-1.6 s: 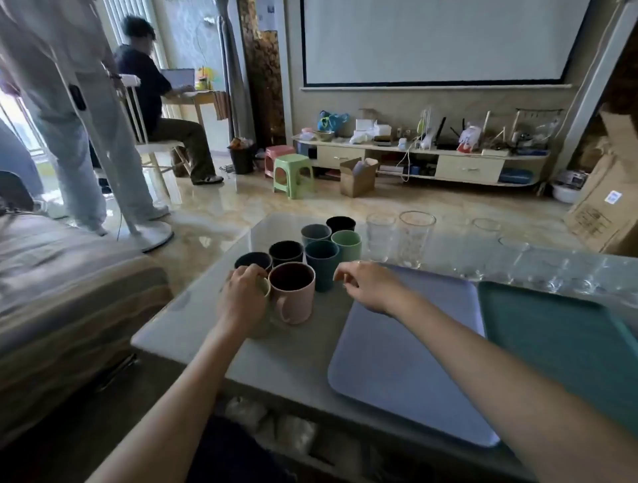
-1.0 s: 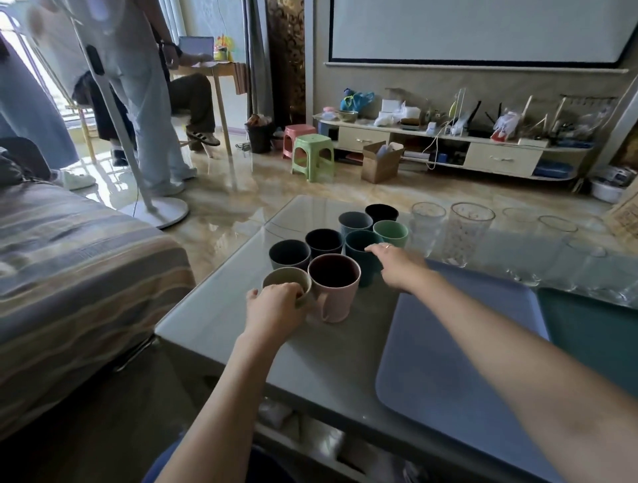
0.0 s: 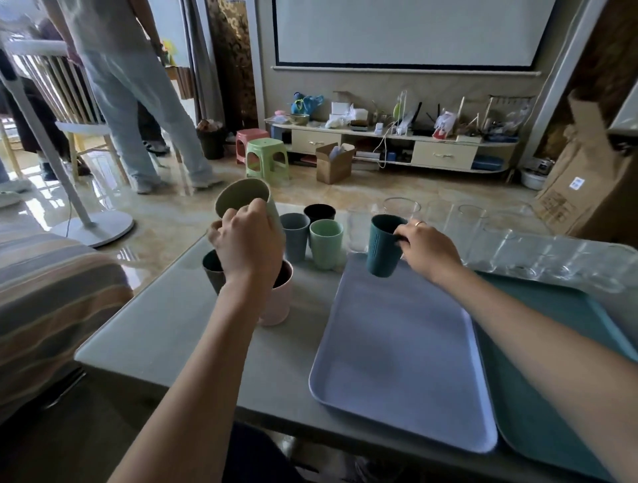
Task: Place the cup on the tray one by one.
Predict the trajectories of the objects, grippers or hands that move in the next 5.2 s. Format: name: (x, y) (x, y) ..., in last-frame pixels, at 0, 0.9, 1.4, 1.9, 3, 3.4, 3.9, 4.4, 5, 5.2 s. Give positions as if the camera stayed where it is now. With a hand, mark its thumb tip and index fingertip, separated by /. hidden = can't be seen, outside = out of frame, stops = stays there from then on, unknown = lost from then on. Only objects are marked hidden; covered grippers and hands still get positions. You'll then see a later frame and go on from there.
teal ribbed cup: (385, 245) (368, 239) stops
olive green ribbed cup: (247, 207) (339, 246) (378, 277) (367, 272) (366, 265) stops
dark gray ribbed cup: (214, 270) (214, 270) (214, 270) (229, 273) (339, 269) (366, 311) (356, 309) stops
left hand: (261, 210)/(261, 218) (342, 249)/(342, 253) (314, 267)/(320, 251) (212, 283)/(223, 260) (329, 261)/(328, 254) (310, 295)/(310, 264) (284, 292)/(290, 274) (251, 271)/(269, 259) (252, 258)/(255, 250) (249, 258)/(247, 253)
right hand: (400, 238)/(396, 235) (356, 277)/(365, 221) (360, 292)/(391, 260) (350, 285)/(382, 257) (318, 293)/(347, 247) (350, 333)/(376, 301) (347, 344)/(366, 310) (416, 293)/(398, 273) (328, 241)/(323, 231) (339, 234)/(328, 237)

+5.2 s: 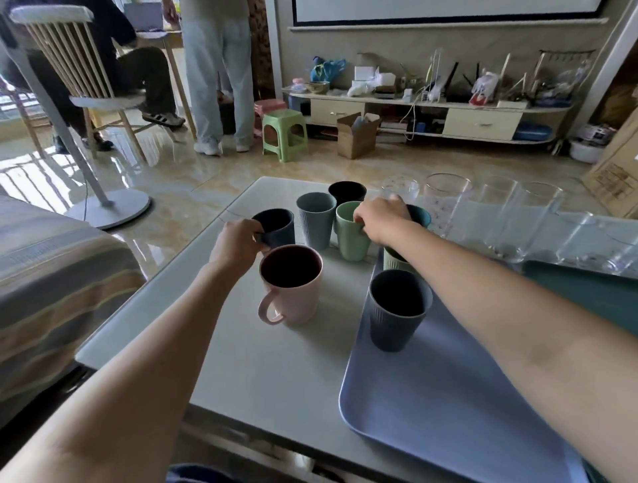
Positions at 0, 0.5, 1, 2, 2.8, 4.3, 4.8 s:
mint green cup: (353, 231) (355, 206) (378, 369) (372, 372) stops
navy ribbed cup: (275, 229) (252, 213) (307, 230) (416, 240) (461, 233) stops
black cup: (347, 193) (347, 193) (347, 193) (347, 193) (347, 193) (354, 192) (462, 123)
light blue-gray ribbed cup: (317, 219) (317, 219) (317, 219) (317, 219) (317, 219) (330, 204) (356, 160)
left hand: (265, 246)/(263, 240) (238, 225)/(231, 209) (289, 248)/(286, 232) (392, 252)/(389, 221) (279, 266)/(281, 264) (321, 206)/(320, 210) (346, 150)/(344, 158)
right hand: (371, 219)/(358, 221) (397, 207)/(376, 192) (425, 383)/(400, 381) (405, 274)/(429, 210) (444, 248)/(477, 227) (363, 188)/(354, 188) (453, 140)/(454, 135)

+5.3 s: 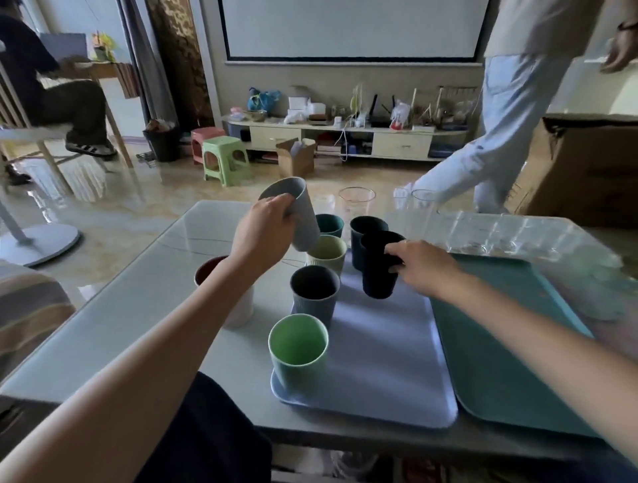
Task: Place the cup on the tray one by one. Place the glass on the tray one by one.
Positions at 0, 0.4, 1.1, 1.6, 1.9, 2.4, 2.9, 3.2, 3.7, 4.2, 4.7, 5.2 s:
black cup: (380, 264) (369, 272) (371, 261) stops
light blue-gray ribbed cup: (297, 213) (311, 211) (391, 245) (378, 301) (370, 305) (371, 294) stops
pink mug: (224, 291) (224, 291) (224, 291) (233, 290) (230, 290) (247, 236) (366, 273) (373, 334) (371, 345) (373, 356) stops
left hand: (288, 211)/(287, 217) (306, 209)/(301, 213) (323, 220)/(321, 201) (223, 284)/(223, 285) (252, 295)/(237, 292) (234, 225)/(236, 206) (354, 266)/(357, 251) (360, 329)/(383, 325) (374, 369)/(383, 372) (376, 369)/(392, 358) (266, 263)/(275, 261) (294, 300)/(294, 274)
right hand: (393, 264)/(389, 260) (386, 277)/(376, 260) (382, 261)/(403, 220) (373, 323)/(389, 276) (367, 330)/(380, 283) (379, 287)/(372, 233) (351, 301)/(360, 216) (372, 367)/(366, 280) (366, 391)/(380, 302) (390, 386)/(380, 317) (455, 319)/(426, 282) (399, 196)/(366, 185)

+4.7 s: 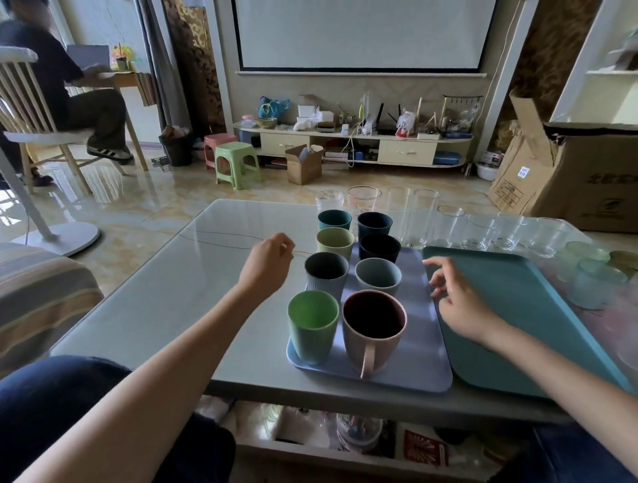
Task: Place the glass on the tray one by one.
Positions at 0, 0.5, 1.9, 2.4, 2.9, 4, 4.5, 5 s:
pink-patterned clear glass: (364, 200) (364, 200) (409, 207) (406, 228) (400, 223) stops
textured clear glass: (330, 200) (330, 200) (330, 200) (330, 200) (330, 200) (327, 181) (407, 155) (417, 242)
left hand: (284, 247)/(292, 246) (307, 284)/(306, 263) (306, 282)/(314, 266) (300, 281)/(309, 270) (305, 283)/(313, 269) (304, 280)/(312, 266) (306, 288)/(310, 278) (304, 283)/(308, 272)
right hand: (451, 298)/(425, 266) (402, 193)/(372, 183) (435, 197)/(427, 205) (425, 222)/(419, 229) (425, 203)/(414, 193) (343, 176)/(337, 181) (440, 141)/(426, 150) (447, 235)/(429, 242)

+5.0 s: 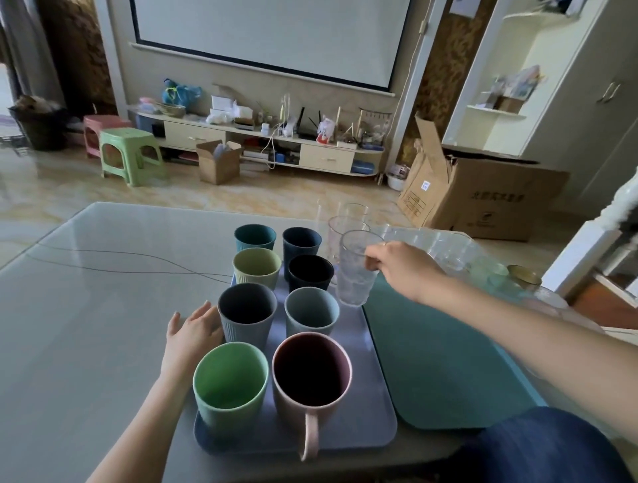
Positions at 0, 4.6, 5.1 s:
tall clear glass: hidden (362, 216) (413, 189)
right hand: (387, 259)/(368, 266) (364, 221)/(361, 222) (420, 188)/(419, 190)

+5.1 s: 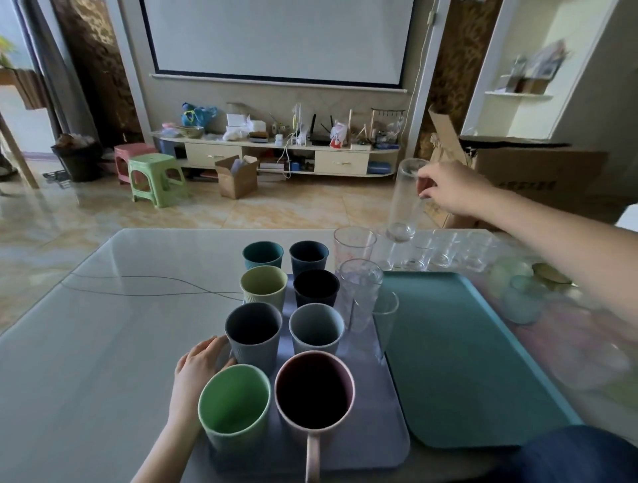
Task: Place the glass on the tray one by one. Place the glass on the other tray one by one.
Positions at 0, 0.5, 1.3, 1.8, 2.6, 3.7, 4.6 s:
tall clear glass: (407, 200) (517, 432) outside outside stops
lavender tray: (304, 356) (304, 356) (304, 356) (305, 356) (290, 342) (243, 302) (255, 310)
dark green tray: (464, 354) (464, 354) (464, 354) (464, 354) (464, 354) (464, 354) (438, 356)
right hand: (422, 195)/(421, 197) (510, 359)/(503, 364) (411, 405)/(391, 381) outside/(372, 473) (389, 479)/(374, 460) (320, 368)/(301, 361) (430, 400)/(425, 358)

